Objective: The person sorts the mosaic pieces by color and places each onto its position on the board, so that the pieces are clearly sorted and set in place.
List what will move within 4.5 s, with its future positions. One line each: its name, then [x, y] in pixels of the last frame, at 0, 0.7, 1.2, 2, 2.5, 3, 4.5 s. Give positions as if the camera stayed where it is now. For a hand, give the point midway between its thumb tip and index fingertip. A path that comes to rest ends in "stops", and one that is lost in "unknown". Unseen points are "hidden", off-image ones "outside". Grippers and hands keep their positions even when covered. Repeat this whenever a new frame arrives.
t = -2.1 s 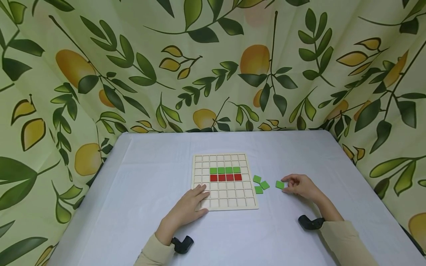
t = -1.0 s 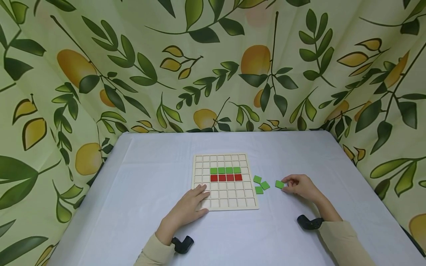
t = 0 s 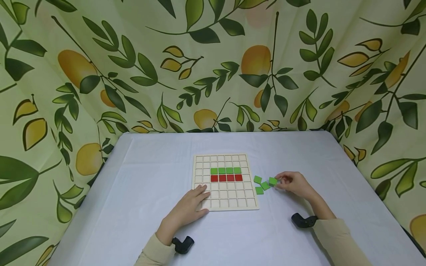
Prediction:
green square mosaic tile: [273, 181] [264, 182] [259, 182] [246, 183] [237, 185] [229, 186] [215, 186]
right hand: [279, 184] [271, 185] [266, 185] [252, 187] [243, 188] [234, 189] [219, 189]

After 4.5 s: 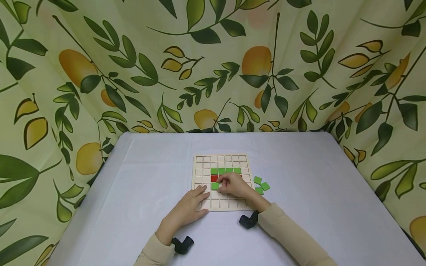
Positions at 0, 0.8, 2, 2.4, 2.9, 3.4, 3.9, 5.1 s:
right hand: [219, 189] [218, 189] [232, 187] [242, 184] [253, 182] [260, 180] stops

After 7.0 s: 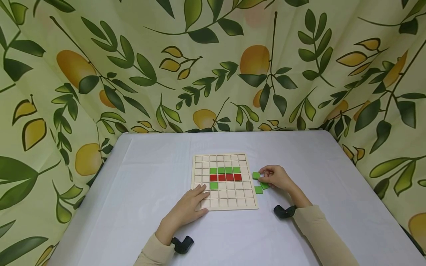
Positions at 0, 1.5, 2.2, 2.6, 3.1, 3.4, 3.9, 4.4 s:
green square mosaic tile: [256, 175] [242, 179] [234, 183] [230, 184] [227, 184] [224, 185] stops
right hand: [262, 178] [247, 182] [239, 186] [235, 187] [232, 188] [230, 188] stops

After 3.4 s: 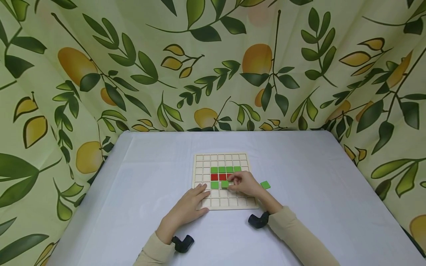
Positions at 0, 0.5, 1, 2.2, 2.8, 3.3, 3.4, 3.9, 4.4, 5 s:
right hand: [230, 187] [229, 187] [228, 187] [234, 186] [245, 184] [256, 182] [258, 182] [265, 184] [269, 186] [271, 187]

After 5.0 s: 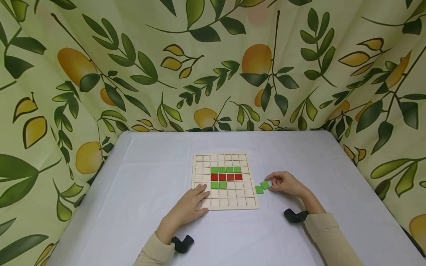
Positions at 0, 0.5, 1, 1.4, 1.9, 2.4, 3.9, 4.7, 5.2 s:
green square mosaic tile: [265, 185] [265, 185] [265, 184] [263, 182] [259, 182] [253, 181] [239, 183] [232, 184] [232, 184]
right hand: [271, 187] [271, 187] [271, 187] [269, 186] [265, 184] [259, 184] [245, 187] [238, 187] [237, 187]

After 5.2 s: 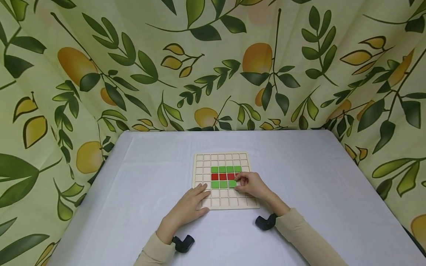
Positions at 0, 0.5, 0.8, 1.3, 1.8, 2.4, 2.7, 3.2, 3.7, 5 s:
right hand: [237, 187] [237, 187] [236, 187] [240, 186] [247, 186] [255, 186] [258, 187] [263, 191] stops

